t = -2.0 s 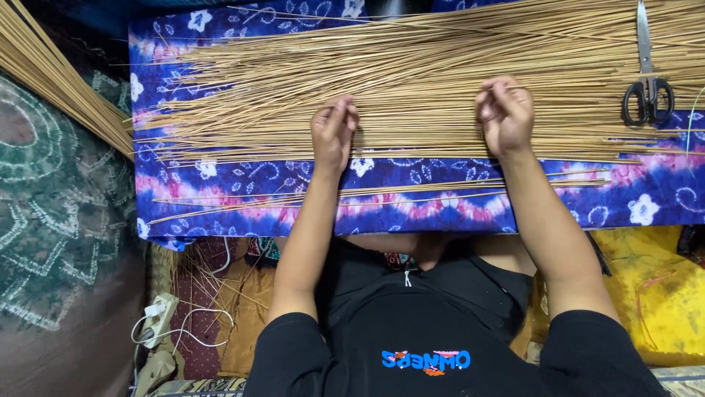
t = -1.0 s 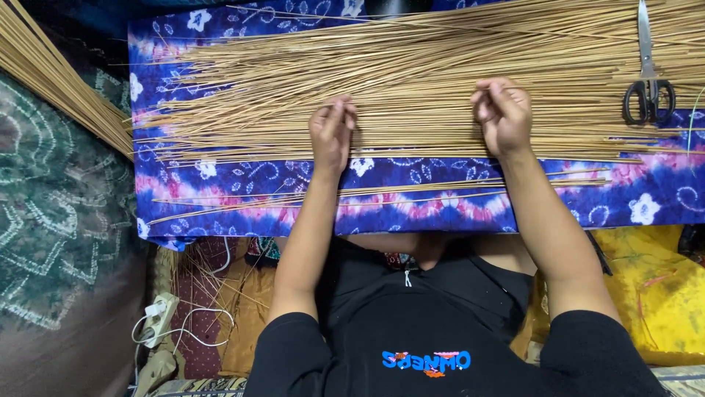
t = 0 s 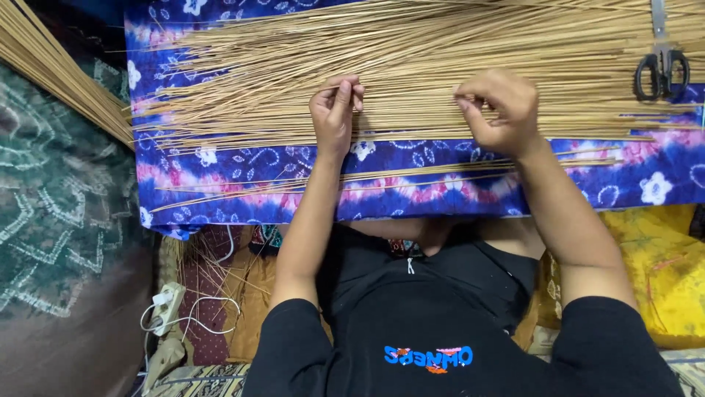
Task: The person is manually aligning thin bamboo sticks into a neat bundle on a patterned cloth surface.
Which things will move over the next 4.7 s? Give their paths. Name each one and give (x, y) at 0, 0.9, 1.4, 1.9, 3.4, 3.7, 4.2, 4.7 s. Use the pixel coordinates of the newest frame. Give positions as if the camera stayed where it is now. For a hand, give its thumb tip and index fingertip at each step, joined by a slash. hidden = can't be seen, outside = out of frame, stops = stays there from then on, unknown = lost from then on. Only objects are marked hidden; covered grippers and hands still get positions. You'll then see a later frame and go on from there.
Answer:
small bundle of bamboo sticks: (388, 175) (388, 175) (388, 175) (399, 158) (379, 169) (381, 176) (365, 192) (353, 195)
thin bamboo stick: (399, 88) (398, 138) (397, 142) hidden hidden hidden hidden hidden
left hand: (349, 85)/(355, 79) (390, 152)/(388, 132) (345, 149)/(348, 144) (360, 160)/(356, 151) (359, 163)/(359, 158) (363, 165)/(358, 164) (374, 172)/(363, 161) (360, 173)/(348, 175)
right hand: (462, 95)/(458, 97) (492, 137)/(484, 129) (504, 137)/(500, 131) (506, 148)/(502, 137) (499, 163)/(501, 155) (502, 163)/(498, 152) (491, 162)/(494, 159) (539, 135)/(545, 139)

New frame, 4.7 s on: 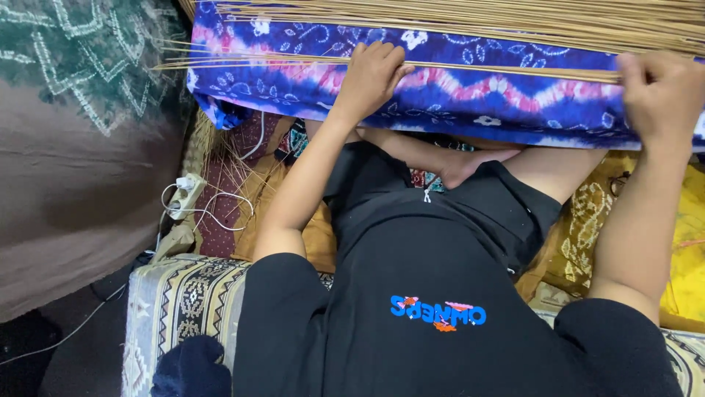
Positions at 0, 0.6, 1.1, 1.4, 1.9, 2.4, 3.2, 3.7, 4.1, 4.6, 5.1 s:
small bundle of bamboo sticks: (408, 64) (419, 45) (434, 7) outside (430, 13) stops
left hand: (413, 64)/(398, 66) (437, 55)/(419, 53) (427, 23)/(429, 16) (432, 24)/outside outside outside outside outside outside outside outside
right hand: (625, 58)/(630, 65) (555, 76)/(560, 45) (569, 46)/(559, 35) (572, 42)/(572, 19) outside outside outside outside outside outside outside

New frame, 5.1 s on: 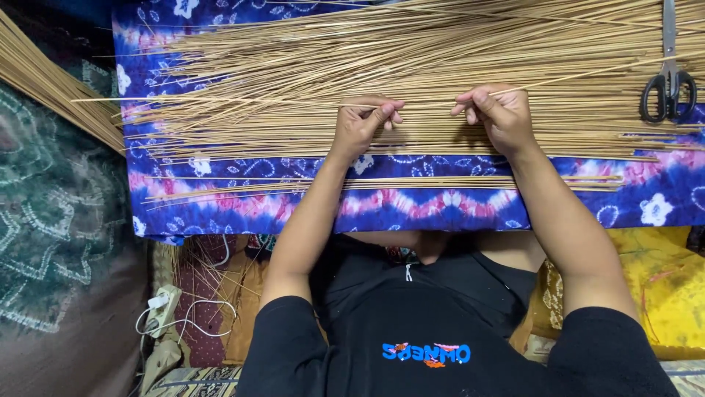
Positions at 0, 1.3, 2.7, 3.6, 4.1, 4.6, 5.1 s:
thin bamboo stick: (405, 105) (405, 92) (406, 93) (409, 96) (405, 95) (403, 92) (400, 89)
left hand: (392, 105)/(401, 103) (377, 91)/(386, 89) (376, 97)/(384, 92) (385, 100)/(395, 94) (378, 100)/(387, 96) (371, 97)/(379, 94) (365, 95)/(375, 89)
right hand: (479, 92)/(461, 96) (496, 80)/(482, 83) (492, 84)/(480, 84) (488, 84)/(473, 86) (506, 78)/(489, 80) (508, 75)/(496, 78) (521, 69)/(510, 72)

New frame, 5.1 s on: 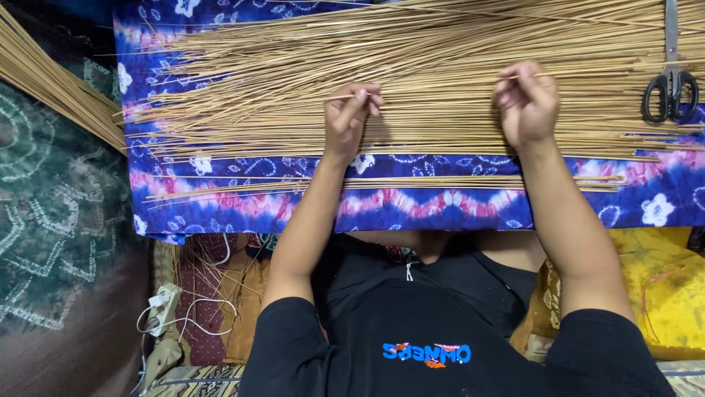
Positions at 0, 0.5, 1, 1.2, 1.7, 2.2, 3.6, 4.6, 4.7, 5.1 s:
thin bamboo stick: (401, 89) (399, 82) (393, 89) (388, 100) stops
left hand: (366, 94)/(377, 88) (351, 88)/(361, 83) (361, 91)/(376, 87) (370, 97)/(385, 93) (358, 92)/(370, 87) (354, 92)/(365, 90) (373, 94)/(384, 93) (373, 94)/(384, 91) (375, 96)/(386, 93) (368, 92)/(380, 89)
right hand: (522, 69)/(511, 72) (539, 60)/(521, 63) (540, 63)/(518, 61) (488, 85)/(469, 84) (508, 79)/(488, 80) (515, 79)/(495, 77) (510, 76)/(490, 84) (521, 71)/(500, 77) (501, 80)/(481, 84) (523, 71)/(502, 75)

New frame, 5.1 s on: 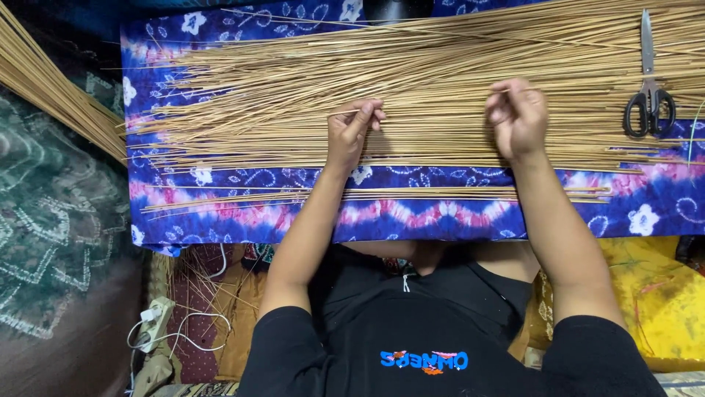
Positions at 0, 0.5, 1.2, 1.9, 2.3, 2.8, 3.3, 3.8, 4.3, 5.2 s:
left hand: (369, 102)/(380, 99) (355, 97)/(368, 94) (365, 102)/(381, 100) (361, 104)/(375, 104) (369, 107)/(384, 107) (365, 106)/(379, 106) (361, 103)/(375, 105) (359, 102)/(374, 103) (365, 107)/(377, 104) (376, 108)/(387, 107)
right hand: (518, 83)/(498, 87) (534, 75)/(516, 82) (495, 91)/(478, 97) (506, 89)/(481, 95) (502, 89)/(476, 96) (502, 92)/(480, 94) (513, 87)/(492, 87) (526, 80)/(511, 81) (529, 73)/(508, 79) (482, 93)/(469, 98)

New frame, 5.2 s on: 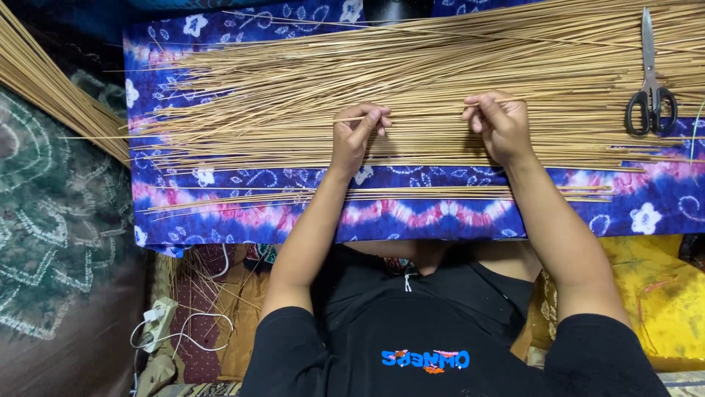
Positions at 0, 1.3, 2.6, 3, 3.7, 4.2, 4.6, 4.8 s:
left hand: (377, 108)/(388, 108) (339, 101)/(352, 98) (380, 111)/(390, 108) (374, 107)/(383, 105) (364, 106)/(375, 102) (352, 106)/(362, 100) (365, 109)/(376, 107) (348, 103)/(359, 100)
right hand: (483, 93)/(469, 98) (544, 74)/(521, 84) (500, 92)/(481, 101) (508, 87)/(491, 97) (519, 85)/(501, 91) (516, 85)/(493, 91) (502, 93)/(485, 96) (522, 86)/(503, 87)

